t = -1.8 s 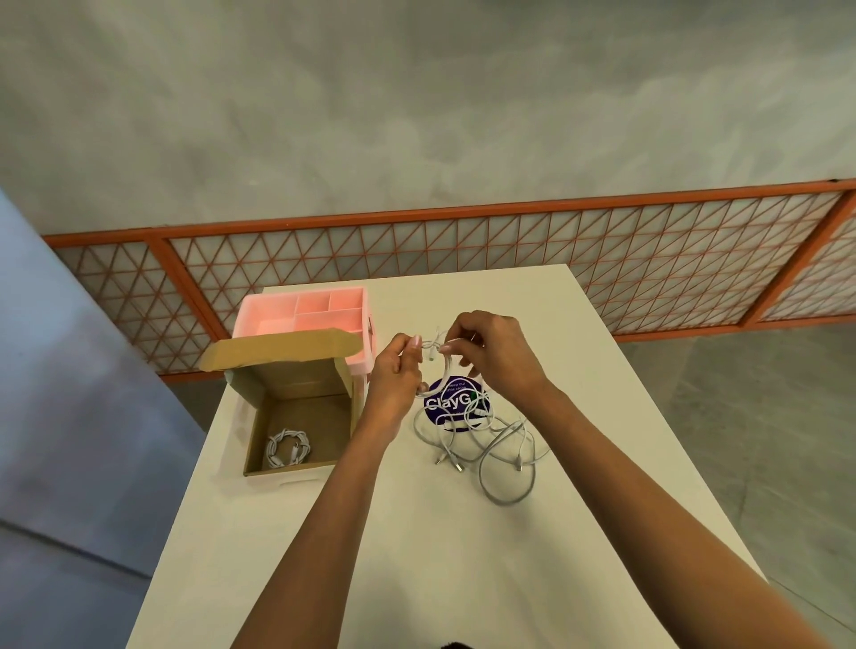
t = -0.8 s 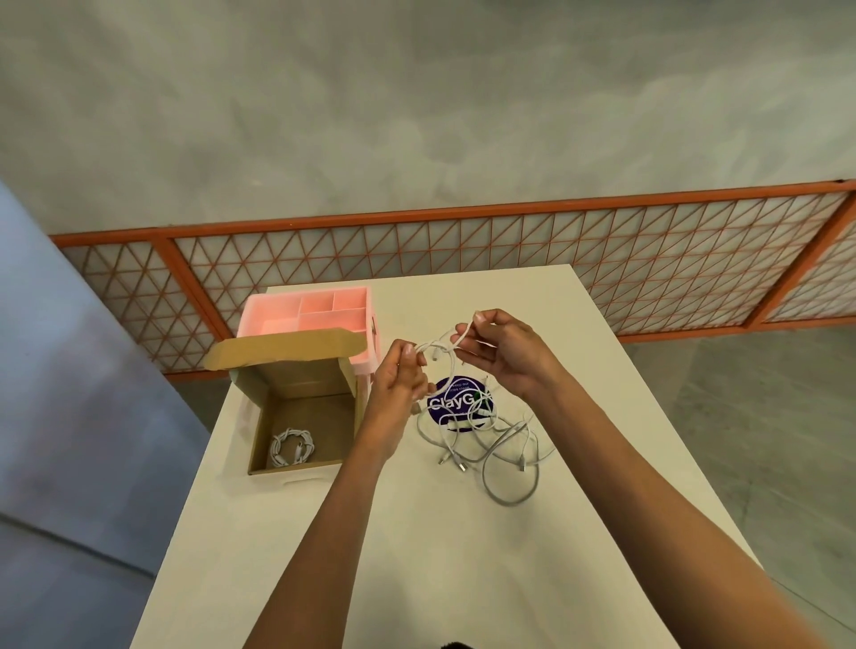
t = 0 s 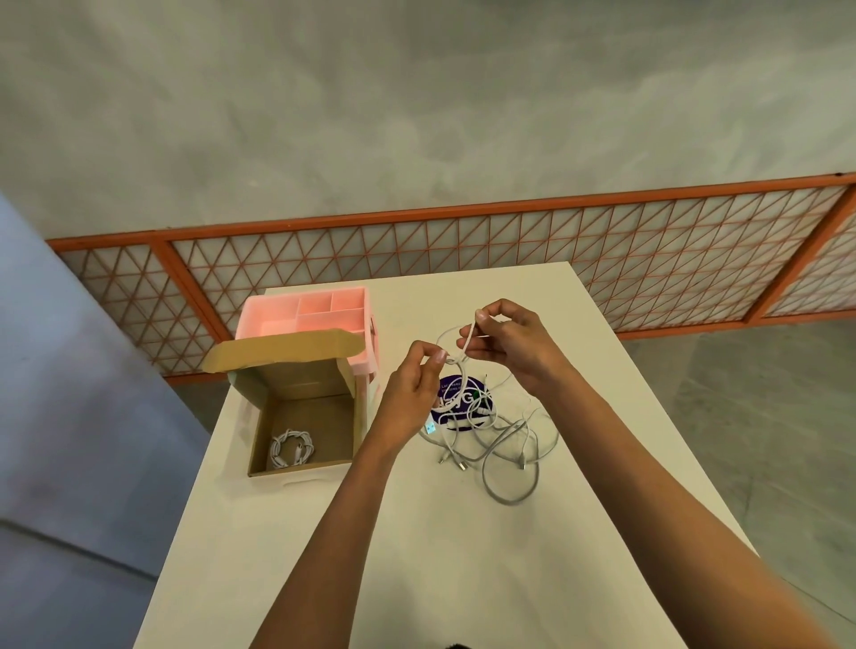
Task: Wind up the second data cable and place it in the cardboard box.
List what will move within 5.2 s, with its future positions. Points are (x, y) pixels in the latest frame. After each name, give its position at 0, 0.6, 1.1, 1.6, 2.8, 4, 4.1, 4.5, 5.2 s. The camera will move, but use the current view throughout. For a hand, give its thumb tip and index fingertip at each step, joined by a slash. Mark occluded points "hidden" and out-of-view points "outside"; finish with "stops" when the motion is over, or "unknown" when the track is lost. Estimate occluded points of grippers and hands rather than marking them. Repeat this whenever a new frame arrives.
white data cable: (455, 373) (456, 371) (452, 377) (448, 378) (434, 365) (441, 372) (439, 370) (433, 372) (441, 366)
left hand: (441, 351)/(444, 355) (465, 351)/(462, 362) (452, 353)/(454, 365) (448, 355)/(454, 366) (433, 337)/(438, 346) (455, 355)/(459, 357) (453, 358)/(457, 353) (445, 353)/(445, 352) (457, 346)/(459, 341)
right hand: (477, 311)/(480, 321) (482, 317)/(484, 325) (470, 376)/(472, 377) (464, 348)/(474, 351) (442, 347)/(443, 349) (473, 327)/(471, 335) (476, 324)/(472, 333) (475, 352)/(469, 349) (463, 350)/(467, 348)

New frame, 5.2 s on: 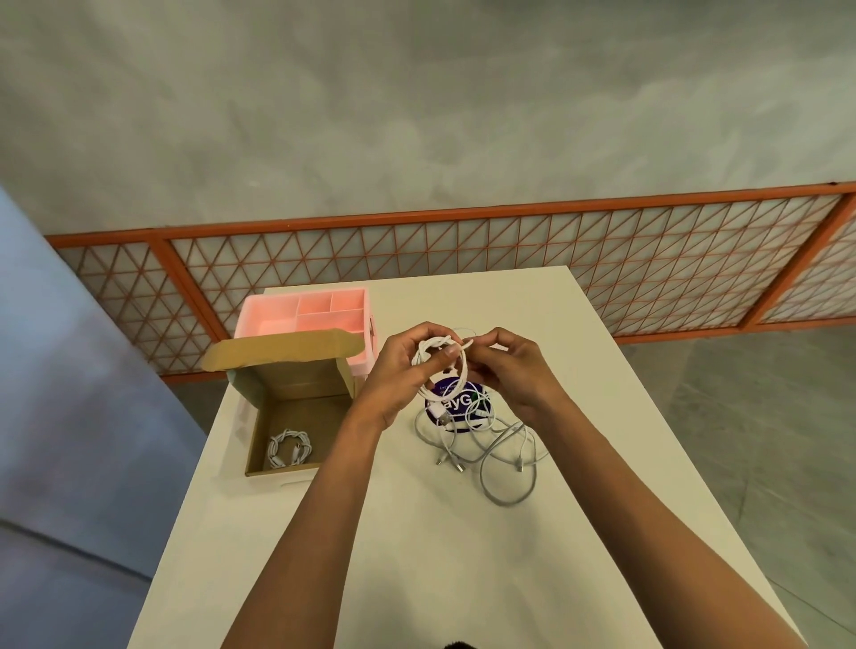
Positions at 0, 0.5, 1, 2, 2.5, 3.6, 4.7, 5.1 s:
left hand: (458, 347)/(460, 342) (447, 340)/(441, 340) (437, 344)/(430, 342) (428, 350)/(420, 351) (446, 361)/(423, 347) (430, 361)/(428, 365) (439, 363)/(439, 368) (440, 362)/(441, 363)
right hand: (463, 351)/(468, 349) (443, 356)/(436, 366) (446, 377)/(453, 368) (455, 350)/(449, 352) (461, 359)/(450, 356) (454, 360)/(451, 365) (471, 357)/(493, 343) (468, 363)/(473, 353)

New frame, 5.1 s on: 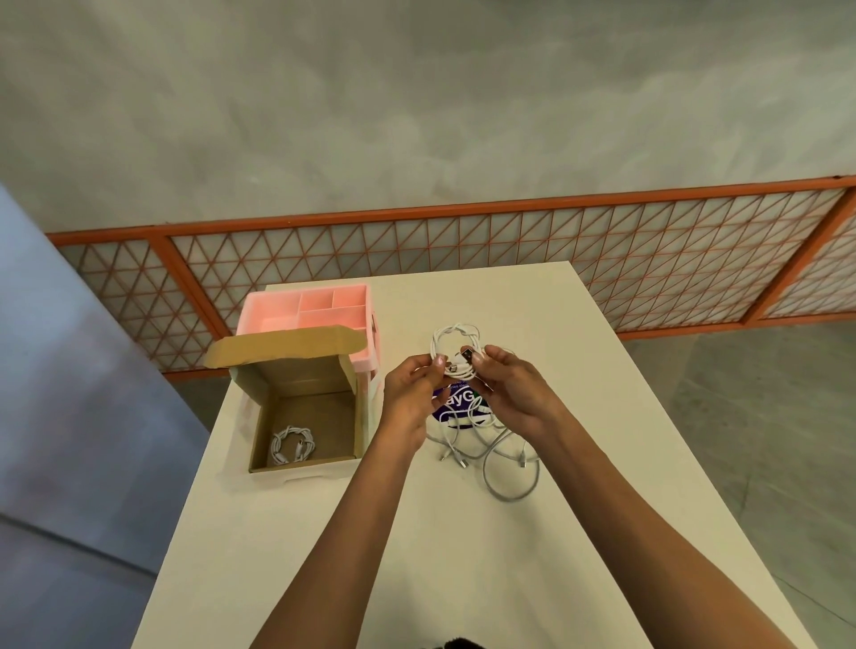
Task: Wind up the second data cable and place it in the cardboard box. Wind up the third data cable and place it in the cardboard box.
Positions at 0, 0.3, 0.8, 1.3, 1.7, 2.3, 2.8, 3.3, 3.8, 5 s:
white data cable: (456, 353) (454, 352) (427, 395) (330, 432) (328, 429) (334, 440) stops
grey data cable: (503, 458) (503, 458) (503, 458) (503, 458) (503, 458) (503, 458) (503, 458) (501, 463) (511, 435) (501, 379)
left hand: (443, 358)/(445, 359) (438, 356)/(441, 355) (410, 399)/(413, 397) (311, 433)/(310, 429) (316, 426)/(311, 430) (320, 436)/(315, 438) (349, 414)/(350, 412) (448, 447)/(451, 440) (475, 436)/(476, 428) (422, 365)/(439, 386)
right hand: (471, 359)/(476, 349) (471, 354)/(470, 342) (444, 388)/(441, 390) (356, 426)/(353, 424) (348, 418)/(348, 423) (354, 431)/(354, 426) (414, 410)/(412, 412) (484, 439)/(490, 433) (505, 389)/(499, 396) (526, 341)/(522, 361)

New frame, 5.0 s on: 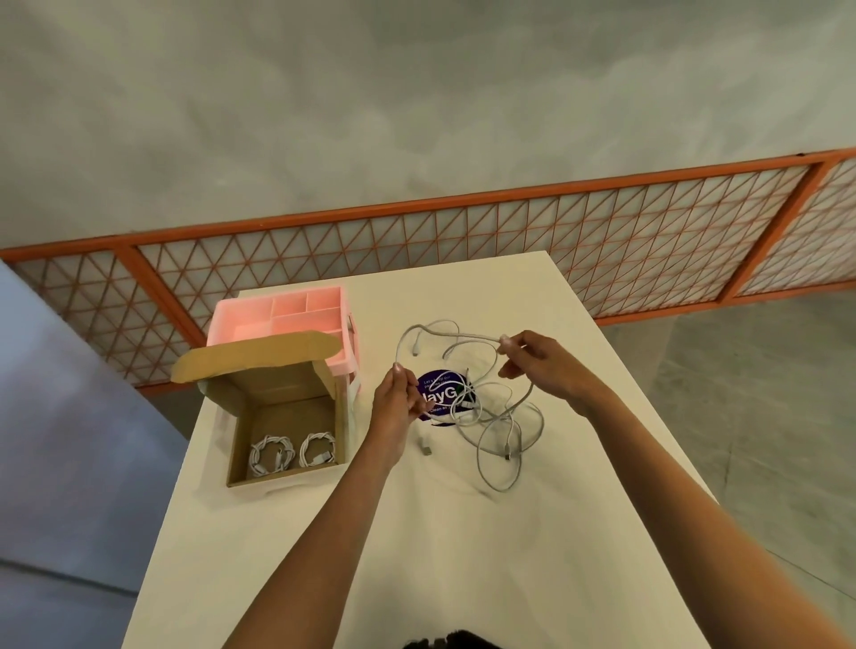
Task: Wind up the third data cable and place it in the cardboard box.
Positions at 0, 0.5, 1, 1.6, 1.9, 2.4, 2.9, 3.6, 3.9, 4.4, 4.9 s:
grey data cable: (479, 375) (478, 403) (474, 404) (461, 400) (433, 373) (428, 372) (445, 377) (419, 362) (419, 372) (437, 373) (434, 373)
left hand: (398, 366)/(416, 386) (434, 356)/(447, 384) (400, 355)/(435, 356) (388, 344)/(413, 341) (414, 354)/(446, 358) (413, 353)/(448, 363) (424, 353)/(425, 383) (401, 322)/(423, 302) (416, 333)/(422, 311) (434, 373)/(473, 366) (416, 353)/(428, 371)
right hand: (500, 336)/(498, 355) (459, 336)/(458, 354) (461, 328)/(462, 346) (423, 384)/(447, 403) (421, 334)/(437, 346) (426, 327)/(434, 346) (432, 325)/(471, 355) (458, 413)/(445, 427) (432, 402)/(438, 426) (445, 304)/(451, 308) (442, 351)/(434, 382)

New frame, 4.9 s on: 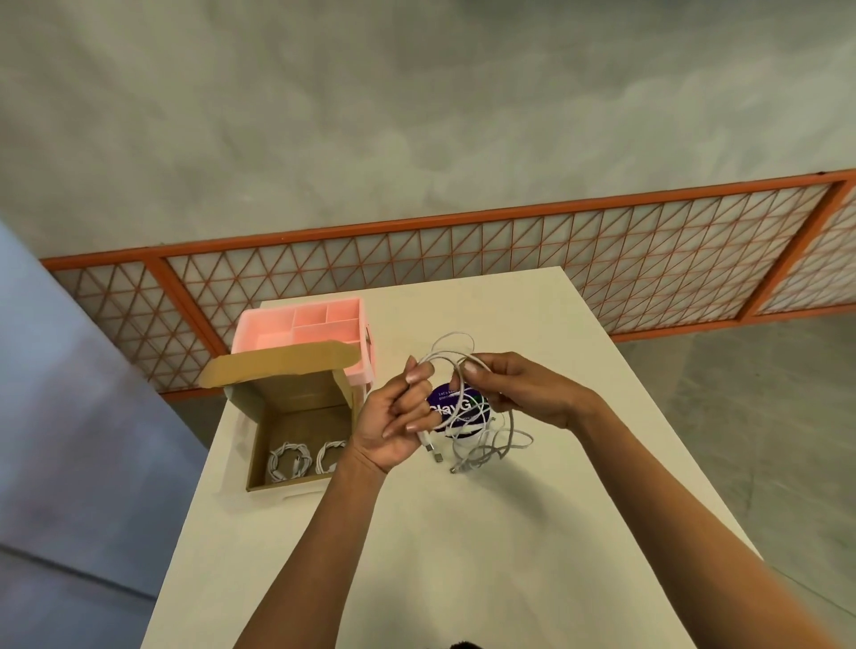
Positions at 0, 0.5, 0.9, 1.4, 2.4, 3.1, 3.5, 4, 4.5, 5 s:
grey data cable: (451, 384) (458, 388) (451, 386) (392, 316) (395, 358) (442, 388) (445, 392) (454, 394) (457, 397) (443, 394)
left hand: (435, 364)/(446, 381) (439, 364)/(437, 384) (432, 369)/(439, 382) (365, 302)/(401, 283) (382, 320)/(392, 308) (436, 366)/(453, 387) (430, 375)/(437, 393) (432, 365)/(421, 397) (430, 364)/(423, 397) (417, 365)/(411, 392)
right hand: (460, 362)/(452, 392) (465, 364)/(467, 390) (479, 345)/(476, 368) (506, 378)/(500, 399) (481, 386)/(446, 419) (470, 323)/(460, 343) (451, 372)/(446, 391) (455, 361)/(468, 389) (453, 353)/(458, 386) (471, 374)/(456, 379)

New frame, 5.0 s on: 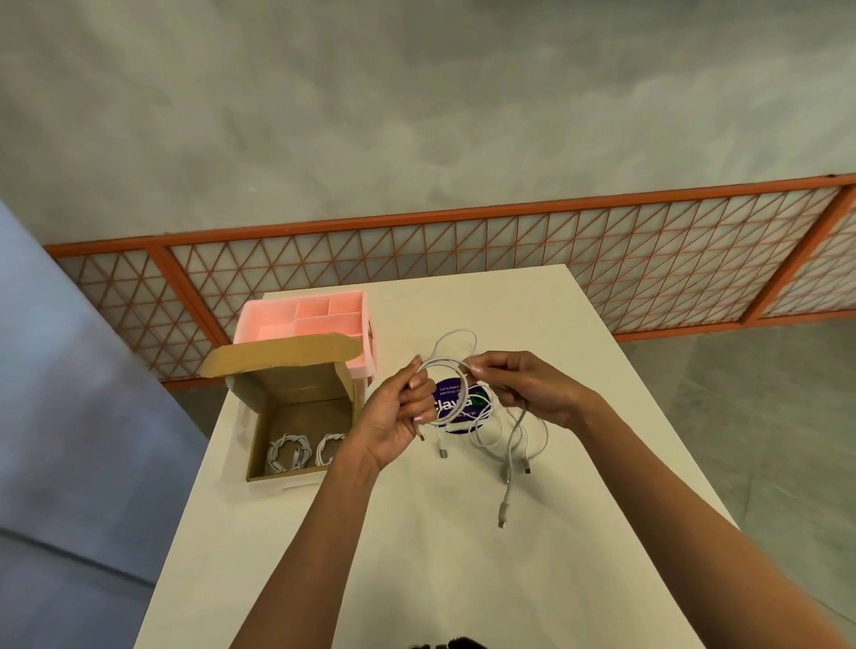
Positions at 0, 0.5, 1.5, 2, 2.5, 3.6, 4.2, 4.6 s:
grey data cable: (445, 389) (445, 394) (446, 392) (435, 389) (448, 401) (439, 398) (453, 399) (457, 403)
left hand: (420, 359)/(414, 386) (424, 364)/(413, 393) (427, 360)/(416, 390) (415, 358)/(412, 385) (428, 383)/(425, 410) (423, 363)/(412, 397) (425, 371)/(425, 405) (435, 368)/(429, 401)
right hand: (474, 370)/(458, 375) (501, 368)/(494, 377) (450, 364)/(444, 399) (446, 400)/(450, 404) (468, 321)/(460, 337) (451, 381)/(448, 381) (462, 365)/(457, 370) (467, 368)/(463, 378)

